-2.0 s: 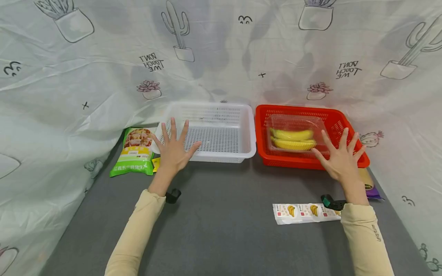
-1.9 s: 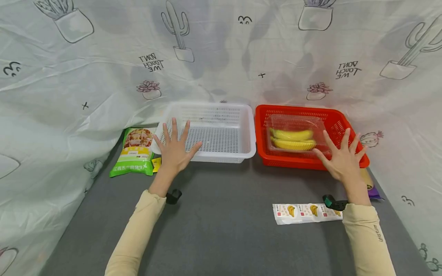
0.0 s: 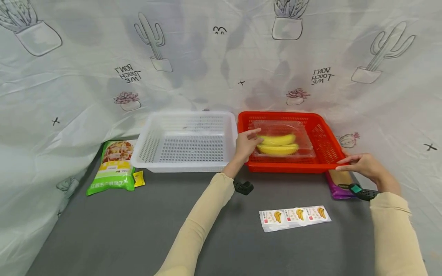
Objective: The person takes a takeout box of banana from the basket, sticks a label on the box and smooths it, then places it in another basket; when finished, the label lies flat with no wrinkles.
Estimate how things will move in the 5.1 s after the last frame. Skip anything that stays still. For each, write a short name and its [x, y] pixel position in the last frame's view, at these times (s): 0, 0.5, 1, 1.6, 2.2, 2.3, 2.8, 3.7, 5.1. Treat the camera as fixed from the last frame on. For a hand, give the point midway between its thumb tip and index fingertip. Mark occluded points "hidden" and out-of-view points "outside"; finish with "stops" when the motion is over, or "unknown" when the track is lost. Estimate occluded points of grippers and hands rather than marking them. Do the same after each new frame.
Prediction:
clear plastic box of bananas: [282, 140] [282, 140] [283, 140] [284, 139] [284, 137] [286, 138] [290, 139] [286, 155] [258, 204]
left hand: [261, 133] [262, 136] [264, 136] [273, 139] [275, 144] [274, 145] [273, 147] [260, 164] [226, 223]

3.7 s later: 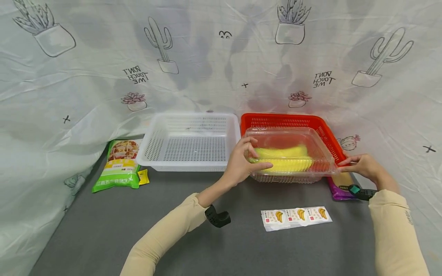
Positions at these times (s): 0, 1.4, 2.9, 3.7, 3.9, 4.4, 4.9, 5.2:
clear plastic box of bananas: [288, 155] [260, 202] [202, 202] [188, 196] stops
left hand: [262, 163] [229, 220] [170, 227] [154, 215] [155, 213] [152, 214] [149, 205] [191, 211]
right hand: [337, 170] [336, 169] [336, 169] [336, 169] [337, 169] [337, 169] [333, 163] [322, 177]

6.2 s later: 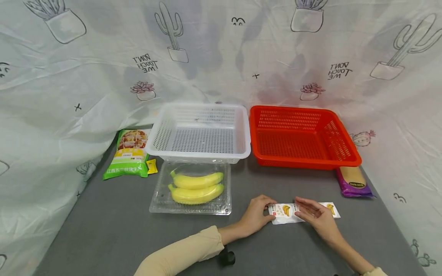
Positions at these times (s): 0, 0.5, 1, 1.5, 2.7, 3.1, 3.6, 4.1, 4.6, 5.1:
white banana label sticker: [281, 210] [281, 210] [281, 210] [281, 210] [284, 213] [285, 211] [289, 206] [300, 201] [293, 195] [288, 192]
left hand: [276, 212] [276, 211] [276, 211] [275, 211] [278, 217] [279, 218] [277, 219] [277, 219] [252, 199] [189, 190]
right hand: [297, 209] [290, 210] [288, 211] [289, 213] [292, 215] [295, 213] [301, 208] [306, 202] [303, 199] [297, 195]

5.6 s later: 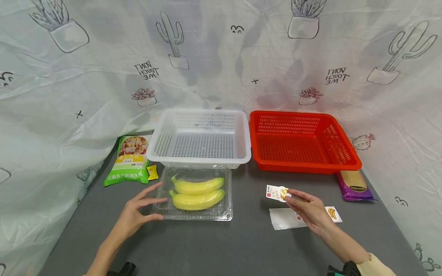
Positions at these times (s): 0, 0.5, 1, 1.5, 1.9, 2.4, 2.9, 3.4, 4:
white banana label sticker: [278, 193] [260, 186] [237, 183] [225, 182] [211, 181] [201, 179] [198, 181] [200, 187] [197, 188]
right hand: [286, 195] [268, 187] [246, 184] [232, 183] [218, 182] [208, 178] [203, 177] [201, 182] [194, 181]

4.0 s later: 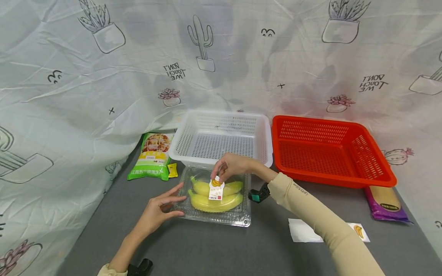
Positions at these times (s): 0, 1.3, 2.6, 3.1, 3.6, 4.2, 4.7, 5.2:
left hand: [182, 208] [182, 207] [181, 207] [178, 201] [180, 197] [186, 203] stops
right hand: [214, 183] [211, 184] [230, 221] [233, 217] [234, 214] [299, 184] [363, 184] [380, 182]

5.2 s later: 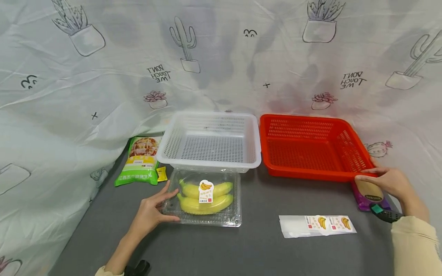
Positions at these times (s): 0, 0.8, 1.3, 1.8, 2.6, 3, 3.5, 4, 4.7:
clear plastic box of bananas: [204, 196] [214, 199] [224, 196] [224, 196] [229, 200] [227, 197] [229, 198] [230, 168] [221, 138]
white banana label sticker: [206, 192] [218, 192] [227, 189] [226, 189] [234, 193] [233, 191] [236, 189] [238, 159] [226, 127]
left hand: [175, 207] [183, 210] [190, 205] [191, 204] unknown
right hand: [363, 175] [362, 177] [362, 178] [338, 172] [256, 215] [258, 215] [263, 210] [265, 179] [247, 140]

